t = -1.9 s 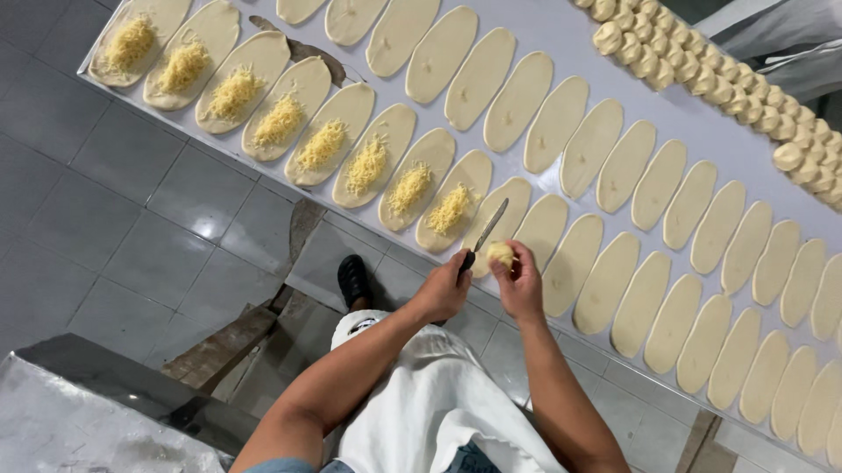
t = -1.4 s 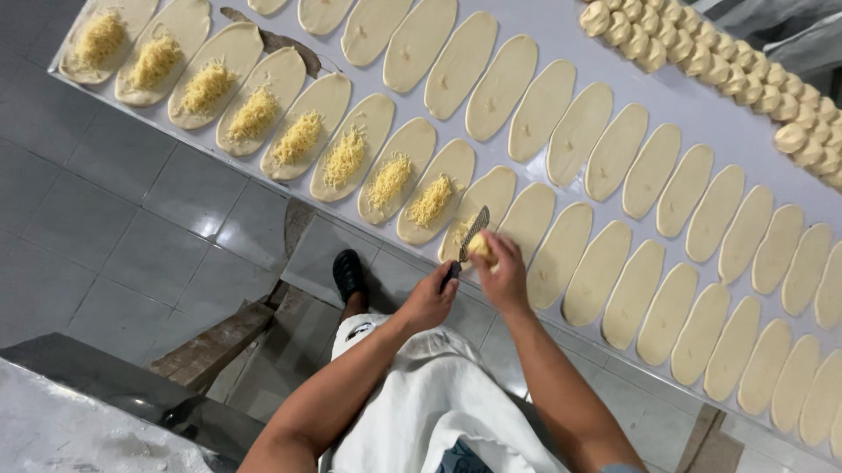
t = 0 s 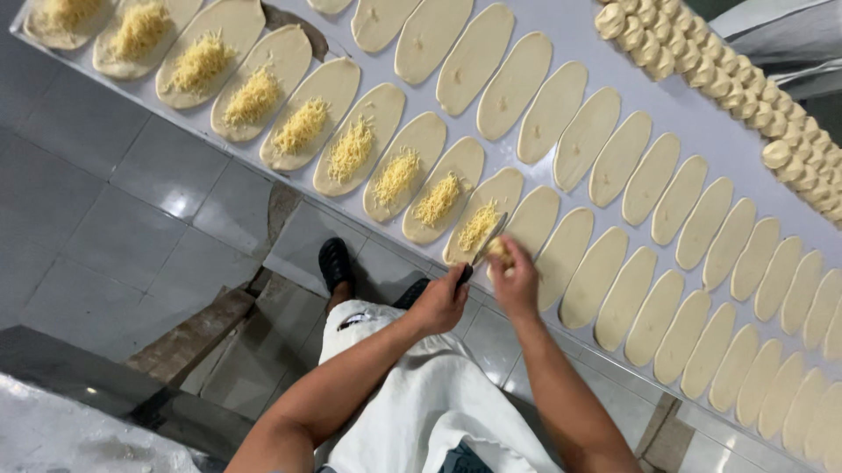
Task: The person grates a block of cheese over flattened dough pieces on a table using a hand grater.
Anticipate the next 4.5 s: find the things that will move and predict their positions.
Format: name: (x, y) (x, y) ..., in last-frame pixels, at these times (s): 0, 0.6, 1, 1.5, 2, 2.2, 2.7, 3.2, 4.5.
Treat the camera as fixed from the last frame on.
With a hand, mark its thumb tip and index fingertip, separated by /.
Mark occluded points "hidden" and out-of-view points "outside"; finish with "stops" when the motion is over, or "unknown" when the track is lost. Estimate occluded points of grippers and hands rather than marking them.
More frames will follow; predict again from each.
small yellow block of cheese: (497, 248) (517, 228) (501, 246) (494, 243) (494, 237) (493, 235) (482, 248) (505, 222) (508, 227)
right hand: (495, 248)/(508, 232) (508, 238)/(516, 222) (500, 248)/(510, 230) (506, 243)/(507, 229) (486, 247)/(504, 227) (486, 244)/(501, 225) (481, 249)/(494, 233) (502, 229)/(511, 221) (496, 239)/(511, 222)

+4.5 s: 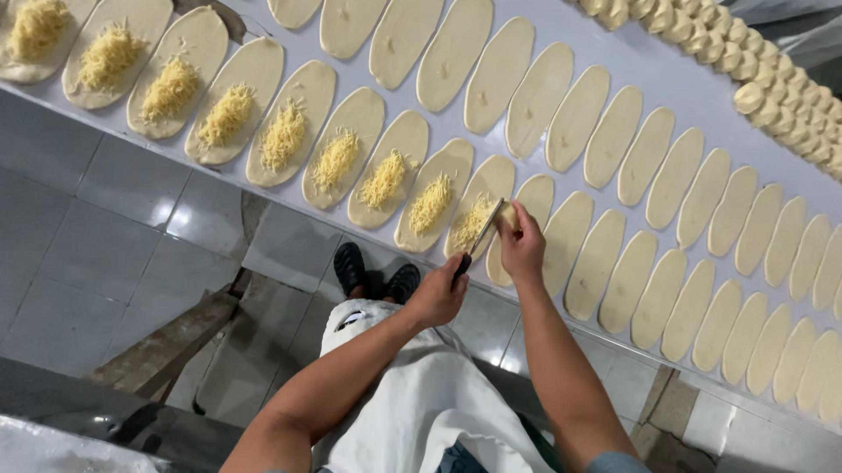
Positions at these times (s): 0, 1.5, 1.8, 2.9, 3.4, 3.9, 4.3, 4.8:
hand grater with black handle: (479, 236) (488, 246) (488, 242) (473, 240) (473, 233) (476, 236) (488, 238) (495, 227)
small yellow block of cheese: (508, 215) (512, 227) (500, 243) (499, 225) (479, 244) (504, 209) (520, 208) (506, 230)
left hand: (465, 279)/(464, 260) (471, 288)/(470, 265) (469, 282)/(468, 258) (458, 283)/(463, 267) (460, 279)/(463, 266) (466, 276)/(462, 256) (476, 280)/(474, 260) (484, 268)/(481, 247)
right hand: (497, 228)/(510, 210) (504, 239)/(515, 221) (496, 245)/(506, 226) (486, 235)/(503, 213) (477, 246)/(491, 223) (494, 219)/(507, 200) (507, 217)/(518, 204) (510, 226)/(515, 213)

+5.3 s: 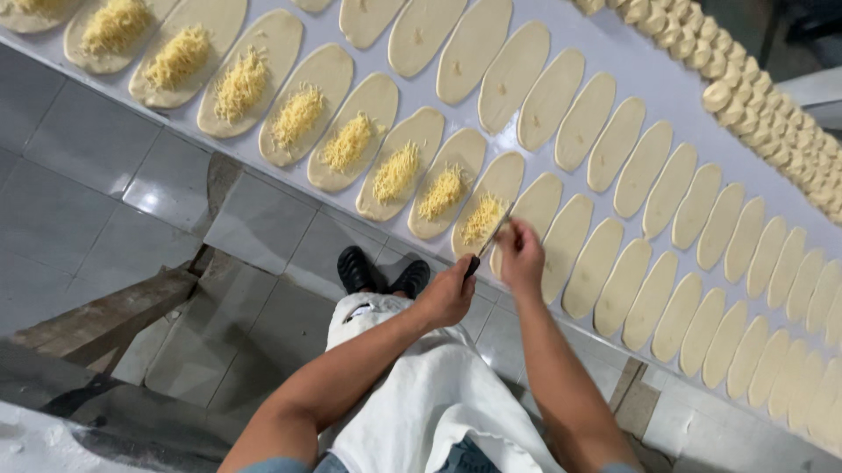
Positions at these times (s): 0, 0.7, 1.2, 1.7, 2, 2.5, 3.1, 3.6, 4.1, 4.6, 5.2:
small yellow block of cheese: (505, 231) (502, 241) (507, 245) (487, 251) (496, 232) (493, 243) (512, 219) (496, 246) (518, 214) (504, 243) (525, 238)
right hand: (501, 234)/(508, 223) (517, 235)/(510, 224) (499, 251)/(510, 234) (484, 249)/(501, 231) (489, 236)/(504, 219) (487, 242)/(501, 225) (499, 227)/(512, 211) (494, 243)/(505, 228) (510, 223)/(521, 208) (503, 245)/(514, 228) (521, 235)/(529, 227)

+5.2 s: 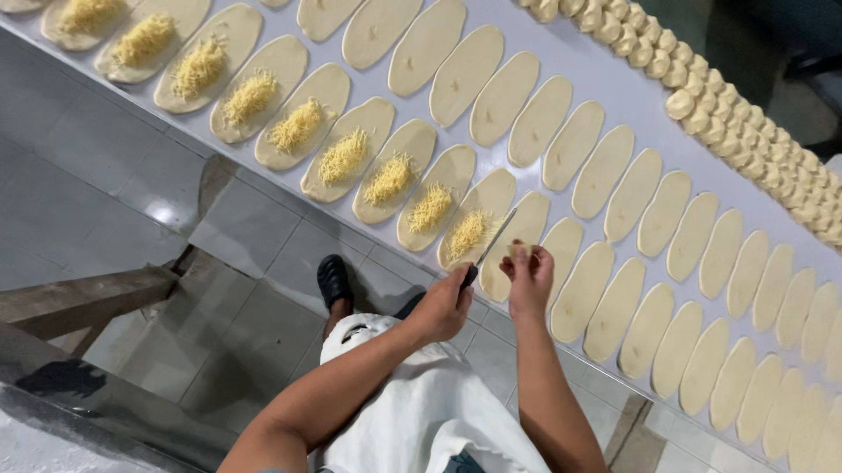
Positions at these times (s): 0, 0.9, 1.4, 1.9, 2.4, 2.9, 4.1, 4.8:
small yellow block of cheese: (518, 252) (489, 269) (495, 258) (507, 237) (514, 229) (495, 253) (498, 259) (505, 255)
left hand: (470, 286)/(471, 263) (464, 298)/(468, 282) (464, 297)/(465, 280) (464, 296)/(464, 278) (469, 293)/(469, 273) (471, 290)/(471, 270) (472, 295)/(473, 274) (468, 305)/(469, 281)
right hand: (514, 249)/(523, 241) (490, 270)/(502, 255) (490, 261)/(503, 248) (498, 246)/(512, 233) (505, 237)/(517, 225) (495, 251)/(506, 238) (500, 253)/(506, 244) (512, 259)/(516, 250)

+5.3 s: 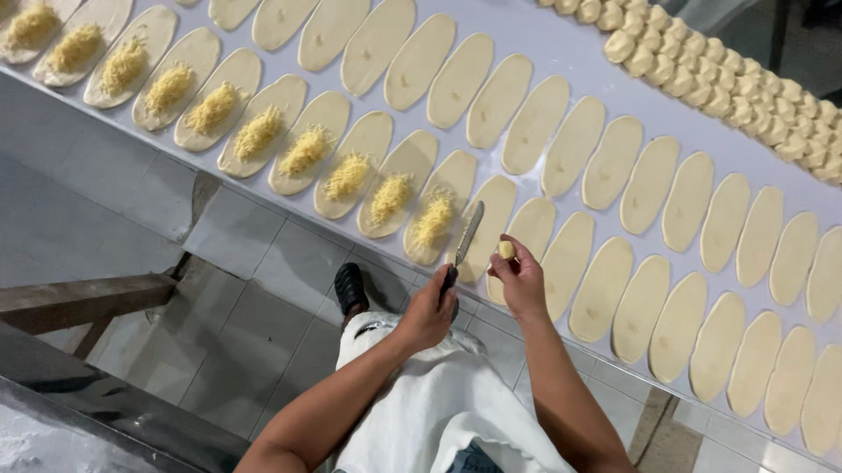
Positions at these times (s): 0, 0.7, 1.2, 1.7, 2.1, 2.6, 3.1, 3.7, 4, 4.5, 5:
small yellow block of cheese: (505, 250) (485, 246) (483, 243) (486, 236) (476, 246) (471, 248) (481, 218) (480, 238) (500, 225) stops
left hand: (453, 291)/(452, 266) (464, 290)/(472, 278) (460, 286)/(468, 276) (460, 285)/(466, 273) (457, 283)/(463, 270) stops
right hand: (497, 254)/(503, 237) (480, 247)/(491, 236) (478, 244)/(490, 236) (480, 237)/(489, 230) (474, 245)/(485, 236) (470, 249)/(476, 235) (480, 222)/(486, 214) (482, 237)/(490, 227) (496, 223)/(505, 221) (484, 233)/(494, 221) (492, 229)/(497, 222)

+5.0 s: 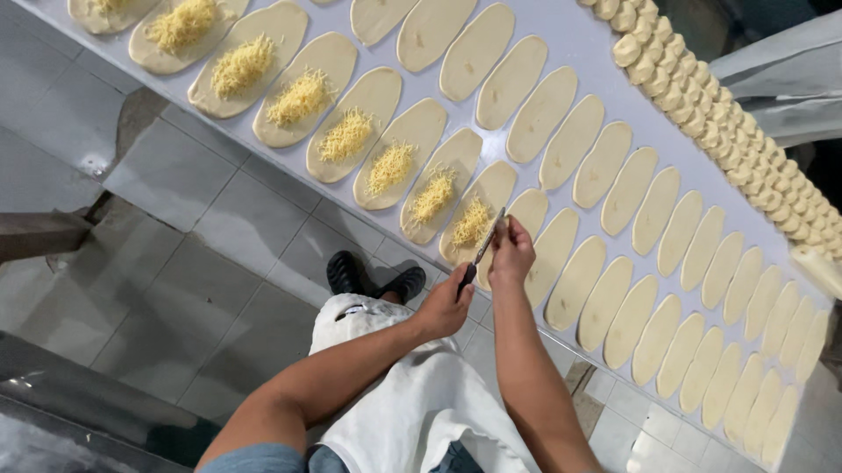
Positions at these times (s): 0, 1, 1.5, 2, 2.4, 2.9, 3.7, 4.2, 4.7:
small yellow block of cheese: (503, 223) (485, 244) (486, 255) (482, 249) hidden hidden hidden hidden hidden
left hand: (470, 283)/(469, 264) (465, 285)/(465, 262) (475, 291)/(481, 278) (470, 290)/(476, 278) (465, 292)/(472, 280) (464, 293)/(470, 280) (460, 294)/(467, 280) stops
right hand: (499, 225)/(503, 219) (494, 247)/(500, 236) (485, 259)/(492, 249) (485, 249)/(487, 244) (489, 233)/(489, 229) (486, 242)/(487, 240) (496, 227)/(499, 225) (486, 229)/(487, 228) (481, 232)/(498, 236)

